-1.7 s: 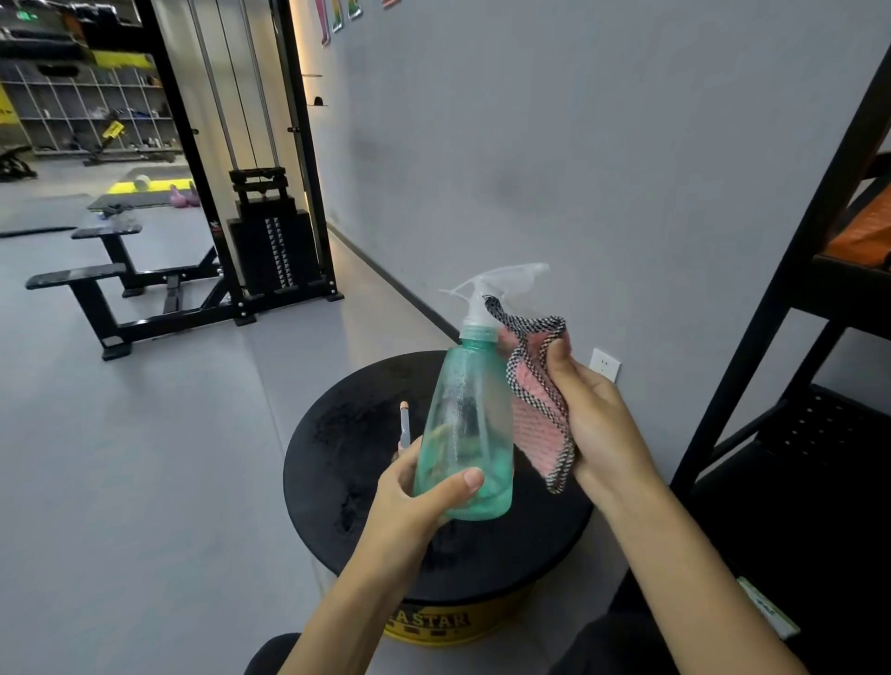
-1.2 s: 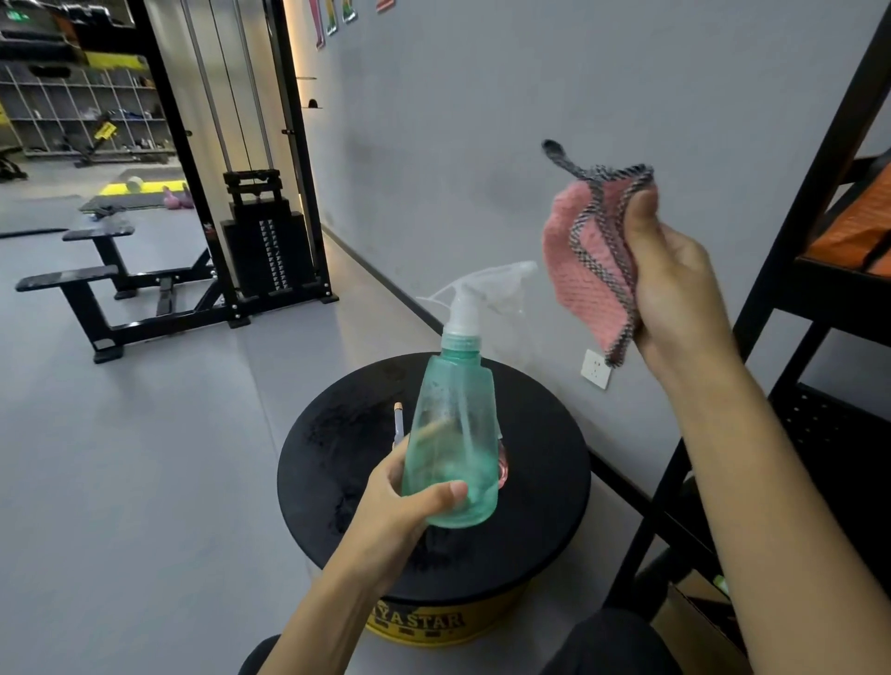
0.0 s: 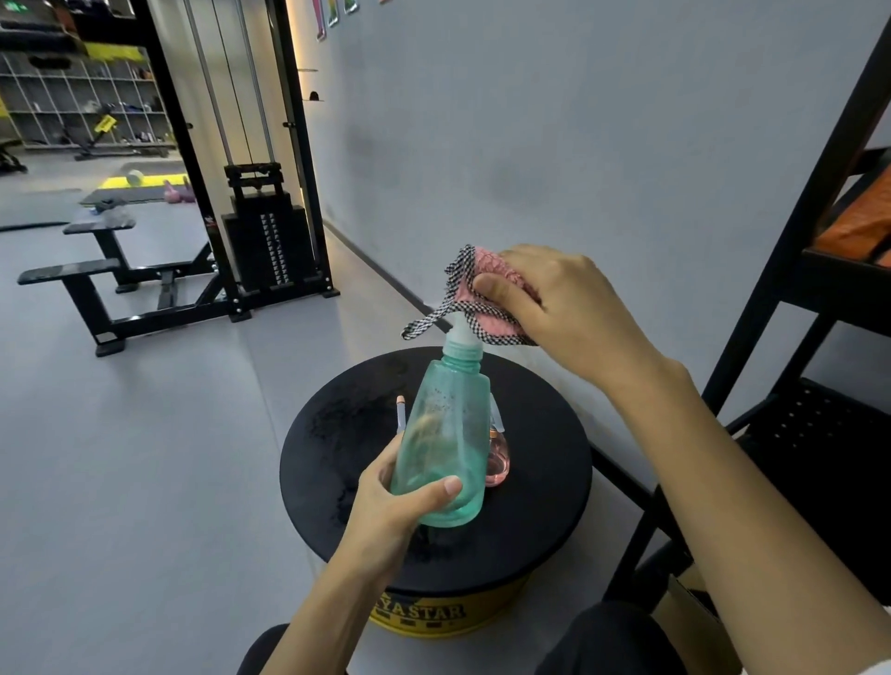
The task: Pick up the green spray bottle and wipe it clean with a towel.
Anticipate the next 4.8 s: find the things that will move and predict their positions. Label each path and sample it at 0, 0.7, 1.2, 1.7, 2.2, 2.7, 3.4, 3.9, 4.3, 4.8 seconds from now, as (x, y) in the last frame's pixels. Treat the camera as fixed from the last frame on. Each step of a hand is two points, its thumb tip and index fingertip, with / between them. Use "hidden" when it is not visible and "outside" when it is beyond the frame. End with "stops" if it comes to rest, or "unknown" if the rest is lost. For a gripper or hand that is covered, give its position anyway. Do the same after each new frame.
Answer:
green spray bottle: (447, 425) (456, 422) (455, 423) (446, 417) (441, 413) (449, 411) (456, 412) (447, 418) (465, 428) (462, 425)
pink towel with checkered trim: (487, 295) (446, 302) (455, 302) (484, 277) (486, 274) (477, 278) (494, 274) (494, 282) (450, 316) (506, 291)
left hand: (464, 489)/(459, 431) (472, 482)/(463, 424) (471, 488)/(468, 432) (469, 484)/(457, 427) (465, 479)/(452, 424) (459, 482)/(457, 428) (471, 478)/(469, 427) (461, 485)/(455, 432) (478, 491)/(479, 438) (477, 497)/(474, 443)
right hand: (473, 267)/(504, 295) (428, 282)/(451, 279) (438, 279)/(462, 281) (471, 248)/(495, 266) (469, 244)/(494, 258) (465, 252)/(479, 263) (479, 249)/(498, 259) (480, 252)/(500, 286) (425, 293)/(447, 287) (506, 229)/(495, 271)

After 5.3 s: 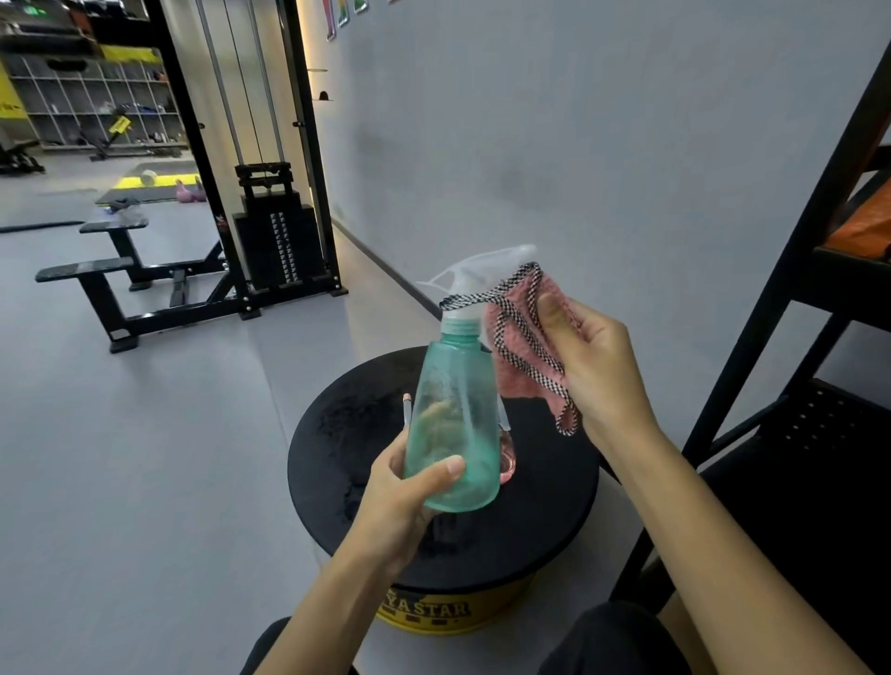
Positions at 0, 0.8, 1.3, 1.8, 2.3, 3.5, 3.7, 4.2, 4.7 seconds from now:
pink towel with checkered trim: (526, 341) (508, 321) (501, 327) (503, 325) (503, 327) (502, 356) stops
right hand: (540, 295)/(510, 302) (508, 255)/(498, 298) (496, 266)/(500, 316) (500, 264)/(515, 323) (503, 265)/(502, 312) (497, 304)/(496, 337) (495, 288)/(502, 331) (506, 284)/(504, 335) (501, 280)/(496, 325)

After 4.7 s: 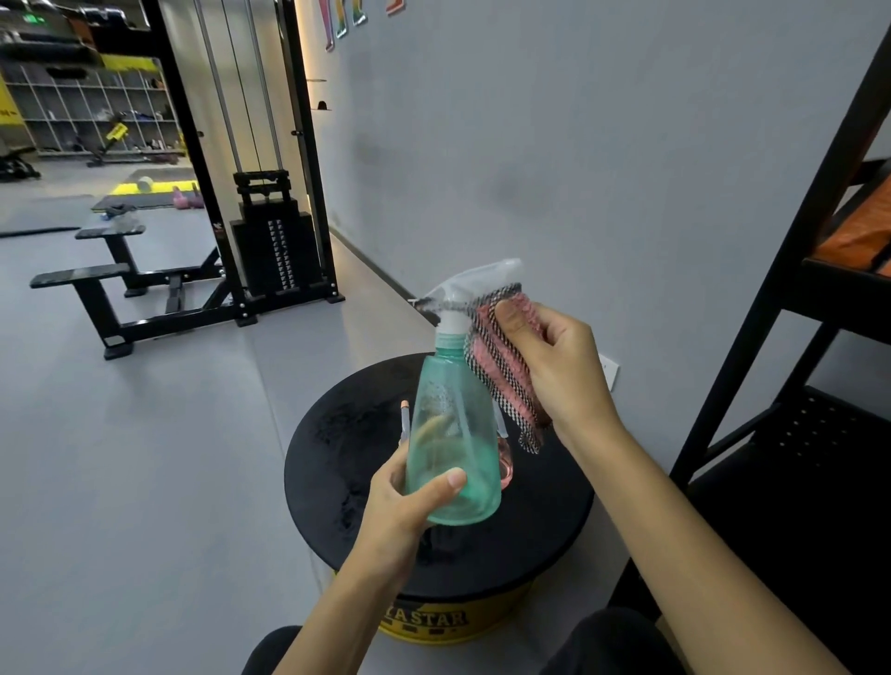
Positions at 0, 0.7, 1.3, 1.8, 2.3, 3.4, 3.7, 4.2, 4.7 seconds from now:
green spray bottle: (452, 419) (453, 416) (441, 410) (444, 414) (460, 413) (459, 423) (463, 421) (460, 399) (471, 402)
pink towel with checkered trim: (503, 362) (500, 355) (470, 383) (469, 375) (484, 358) (498, 389) (499, 376) (487, 365) (516, 389)
left hand: (466, 481)/(464, 436) (465, 479)/(463, 433) (474, 465)/(462, 424) (469, 469)/(461, 430) (475, 471)/(475, 430) (473, 481)/(483, 454) (467, 467)/(491, 442) (483, 458)/(468, 410) (472, 462)/(504, 443)
right hand: (501, 289)/(494, 333) (496, 279)/(488, 321) (485, 350)/(458, 346) (476, 342)/(446, 328) (487, 319)/(443, 333) (487, 330)/(437, 364) (481, 321)/(437, 344) (495, 322)/(466, 340) (502, 323)/(460, 328)

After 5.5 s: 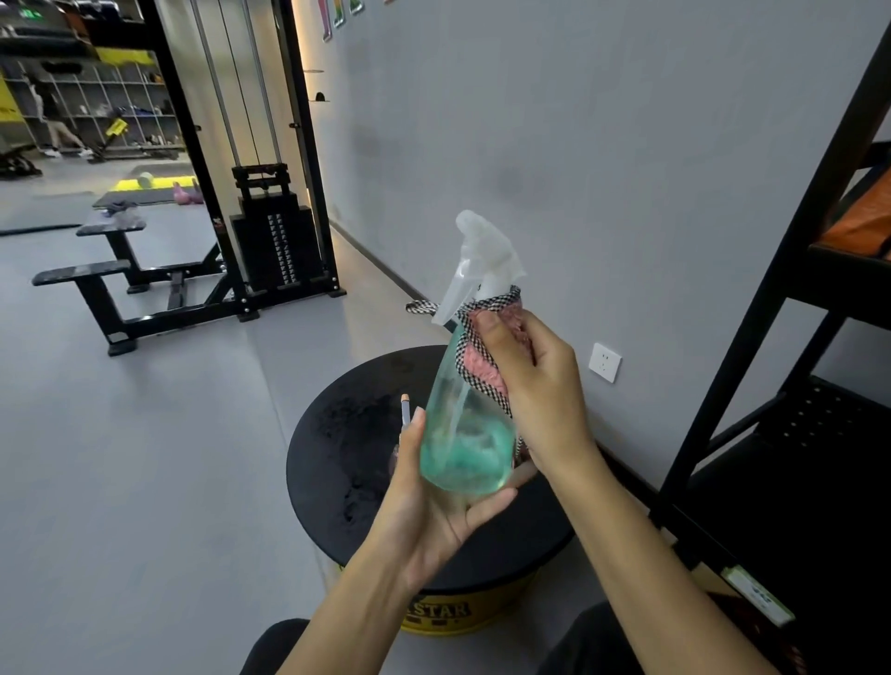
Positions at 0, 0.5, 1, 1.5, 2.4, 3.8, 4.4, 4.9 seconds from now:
green spray bottle: (466, 397) (480, 386) (478, 390) (514, 402) (476, 389) (465, 389) stops
pink towel with checkered trim: (486, 353) (491, 330) (498, 338) (576, 348) (498, 345) (482, 340) (508, 361) (503, 368)
left hand: (435, 397)/(503, 419) (515, 469)/(490, 404) (498, 462)/(493, 416) (507, 468)/(528, 439) (501, 463)/(486, 408) (486, 460)/(485, 419) (492, 460)/(489, 422) (480, 460)/(482, 421)
right hand: (480, 311)/(468, 322) (483, 292)/(490, 313) (506, 303)/(483, 334) (528, 300)/(480, 329) (478, 300)/(483, 330) (471, 295)/(454, 331) (498, 299)/(454, 317) (502, 309)/(459, 320)

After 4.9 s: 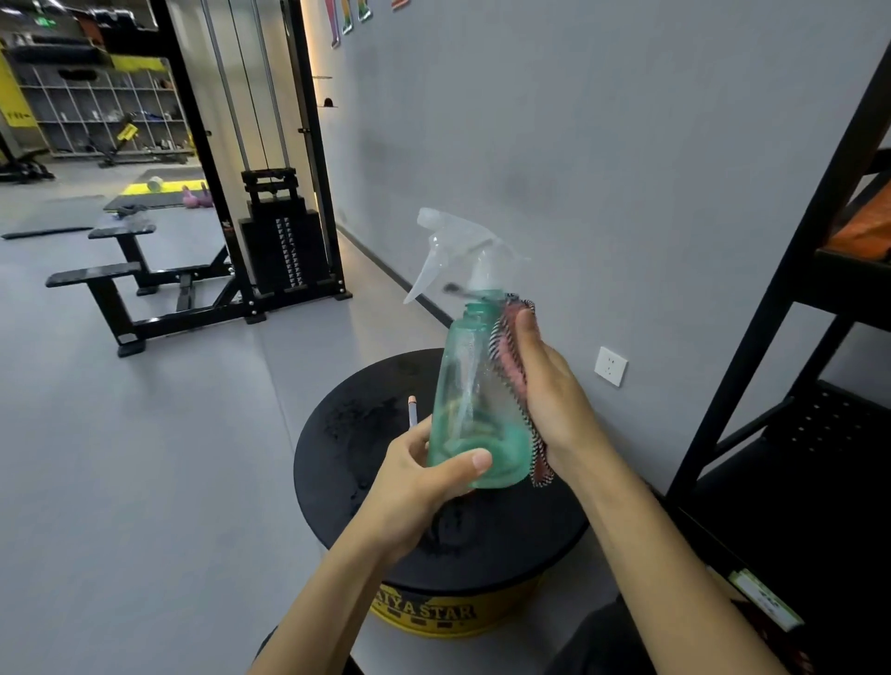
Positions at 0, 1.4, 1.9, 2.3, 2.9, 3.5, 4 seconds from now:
green spray bottle: (477, 383) (447, 349) (445, 346) (454, 355) (453, 363) (429, 381) (399, 415)
pink towel with checkered trim: (514, 369) (491, 384) (509, 430) (484, 455) (466, 478) (456, 487) (451, 506)
left hand: (491, 458)/(492, 421) (469, 399)/(471, 385) (481, 416)/(466, 360) (490, 429)/(474, 361) (482, 429)/(464, 366) (452, 444)/(434, 382) (421, 464)/(396, 408)
right hand: (513, 311)/(470, 322) (499, 361)/(477, 331) (546, 361)/(484, 355) (529, 372)/(466, 358) (500, 399)/(445, 381) (468, 412)/(417, 414) (465, 444)/(425, 446)

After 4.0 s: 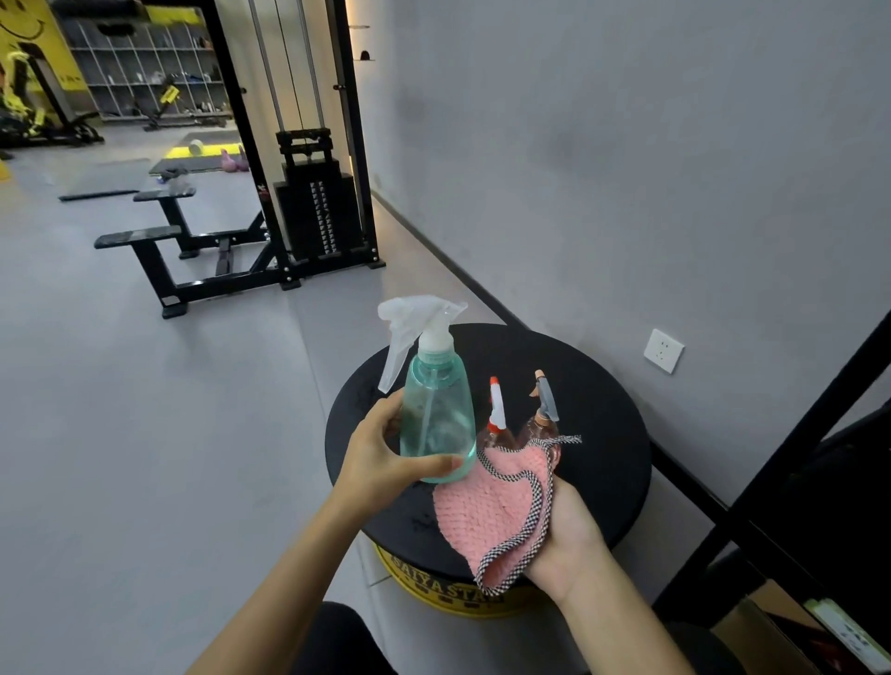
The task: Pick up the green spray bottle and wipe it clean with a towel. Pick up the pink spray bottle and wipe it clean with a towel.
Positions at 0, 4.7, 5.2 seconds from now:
green spray bottle: (437, 404) (383, 473) (383, 473)
pink towel with checkered trim: (494, 511) (479, 398) (521, 376)
pink spray bottle with grey head: (542, 430) (495, 383) (531, 393)
left hand: (461, 461)/(434, 394) (502, 407)/(522, 380) (501, 408)/(540, 401)
right hand: (511, 441)/(466, 441) (502, 402)/(510, 301) (554, 362)/(566, 275)

